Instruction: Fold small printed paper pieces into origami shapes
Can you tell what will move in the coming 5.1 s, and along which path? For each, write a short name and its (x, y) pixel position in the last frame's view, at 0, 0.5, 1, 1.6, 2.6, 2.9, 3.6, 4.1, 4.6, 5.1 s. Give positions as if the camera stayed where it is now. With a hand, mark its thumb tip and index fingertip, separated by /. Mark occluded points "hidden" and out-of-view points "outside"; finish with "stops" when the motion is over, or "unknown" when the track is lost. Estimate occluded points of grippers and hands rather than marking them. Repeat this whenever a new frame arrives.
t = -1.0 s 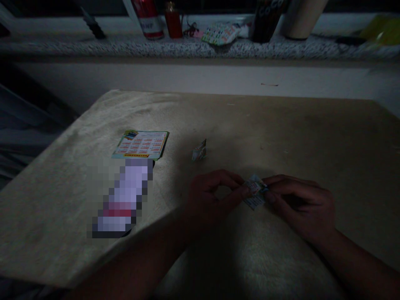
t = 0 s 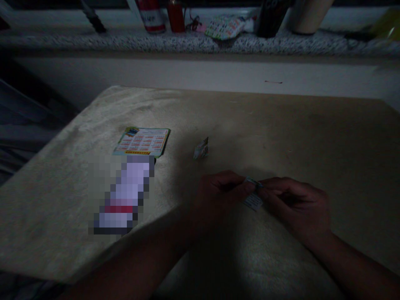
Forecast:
small folded printed paper piece: (253, 195) (252, 199) (253, 197) (252, 199) (253, 198) (252, 201) (249, 202) (249, 204) (245, 199) (243, 191)
left hand: (256, 187)/(253, 193) (253, 186)/(250, 195) (254, 191)/(251, 196) (251, 192)/(246, 199) (249, 188)/(247, 195) (249, 195)/(244, 197) (245, 194)/(240, 200) (248, 197)/(243, 202) (245, 192)/(238, 198) (242, 180)/(232, 184)
right hand: (258, 192)/(261, 191) (258, 191)/(260, 196) (258, 193)/(261, 194) (256, 197)/(260, 201) (257, 195)/(260, 196) (256, 199)/(256, 198) (252, 197)/(252, 202) (253, 199)/(255, 205) (250, 197)/(252, 208) (263, 189)/(256, 176)

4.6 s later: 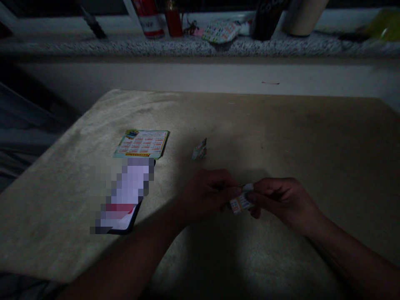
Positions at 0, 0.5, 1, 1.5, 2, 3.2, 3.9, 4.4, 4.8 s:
small folded printed paper piece: (242, 199) (240, 191) (247, 199) (255, 198) (257, 192) (250, 190) (249, 193) (249, 196) (248, 197)
left hand: (242, 192)/(235, 198) (239, 180)/(230, 184) (246, 188)/(237, 191) (244, 191)/(235, 200) (249, 199)/(243, 200) (248, 203)/(244, 204) (244, 198)/(238, 195) (244, 199)/(239, 195) (244, 195)/(241, 195)
right hand: (247, 197)/(250, 207) (260, 188)/(253, 176) (253, 199)/(241, 197) (251, 199)/(247, 198) (250, 201)/(253, 206) (252, 201)/(251, 198) (252, 202)/(253, 201) stops

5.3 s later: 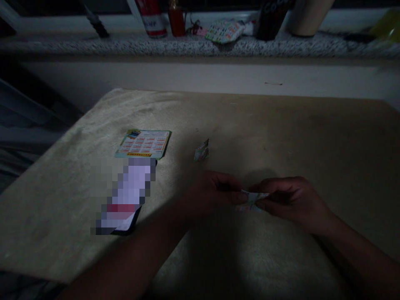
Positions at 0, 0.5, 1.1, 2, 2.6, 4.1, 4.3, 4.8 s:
small folded printed paper piece: (252, 200) (250, 196) (252, 195) (249, 191) (243, 188) stops
left hand: (248, 200)/(244, 199) (250, 197)/(246, 196) (252, 193)/(251, 196) (253, 199)/(242, 179) (241, 201)/(244, 182) (241, 209)/(245, 205) (240, 216)/(246, 205) (237, 220)/(245, 203)
right hand: (256, 204)/(256, 203) (255, 204)/(258, 204) (255, 204)/(256, 202) (254, 203)/(255, 179) (251, 195)/(249, 186) (248, 198)/(247, 193) (248, 198)/(246, 192) (251, 203)/(246, 195)

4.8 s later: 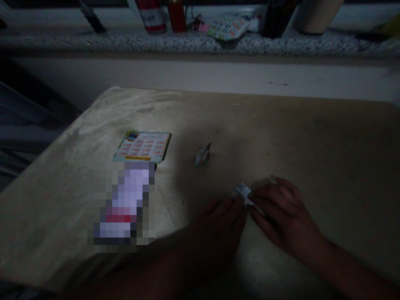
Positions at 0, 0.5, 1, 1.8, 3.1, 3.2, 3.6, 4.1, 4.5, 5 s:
small folded printed paper piece: (244, 194) (246, 194) (245, 194) (245, 200) (245, 204) (245, 204) (244, 203) (241, 204) (234, 209) (235, 208)
left hand: (239, 229)/(248, 210) (244, 231)/(253, 207) (241, 229)/(253, 206) (240, 218)/(243, 213) (235, 213)/(243, 203) (236, 213)/(242, 203) (235, 212)/(242, 203) (232, 207)/(238, 203) (227, 202)/(233, 198) (228, 205)/(234, 199)
right hand: (254, 211)/(249, 203) (259, 194)/(259, 197) (251, 187)/(253, 192) (249, 192)/(247, 193) (246, 190)/(248, 197) (245, 188)/(247, 195) (242, 185)/(243, 186) (245, 194)/(242, 192) (245, 205)/(250, 211) (244, 201)/(247, 206)

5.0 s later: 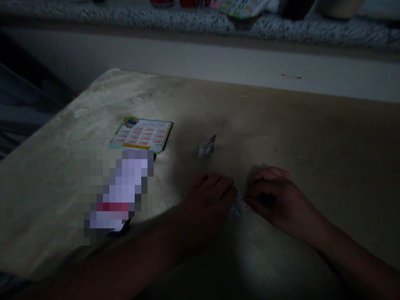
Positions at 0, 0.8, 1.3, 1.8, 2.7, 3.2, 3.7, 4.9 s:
small folded printed paper piece: (238, 205) (238, 203) (238, 203) (234, 204) (238, 198) (240, 197) (240, 197) (240, 203)
left hand: (231, 201)/(237, 196) (228, 196)/(233, 192) (229, 198)/(233, 196) (230, 191)/(230, 188) (232, 206)/(241, 198) (233, 206)/(240, 200) (233, 206)/(241, 200) (235, 221)/(245, 201)
right hand: (248, 199)/(251, 205) (244, 189)/(246, 193) (240, 185)/(243, 189) (241, 191)/(236, 190) (249, 192)/(251, 198) (245, 188)/(248, 194) (241, 183)/(245, 190) (255, 211)/(249, 204)

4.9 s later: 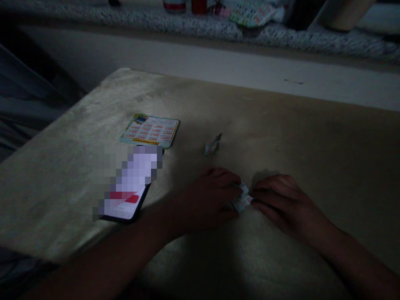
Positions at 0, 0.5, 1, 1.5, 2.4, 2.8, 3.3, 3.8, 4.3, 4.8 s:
left hand: (237, 213)/(246, 196) (235, 206)/(236, 196) (235, 200)/(231, 198) (235, 196)/(231, 193) (234, 189)/(229, 189) (234, 189)/(230, 189) (234, 189)/(228, 188) (234, 193)/(241, 186) (238, 195)/(242, 185) (239, 194)/(242, 185)
right hand: (256, 206)/(251, 199) (254, 205)/(249, 201) (255, 204)/(250, 198) (254, 199)/(250, 196) (254, 191)/(254, 193) (252, 190)/(255, 198) (252, 189)/(257, 199) (253, 188)/(258, 199) (248, 192)/(255, 197) (248, 191)/(255, 196)

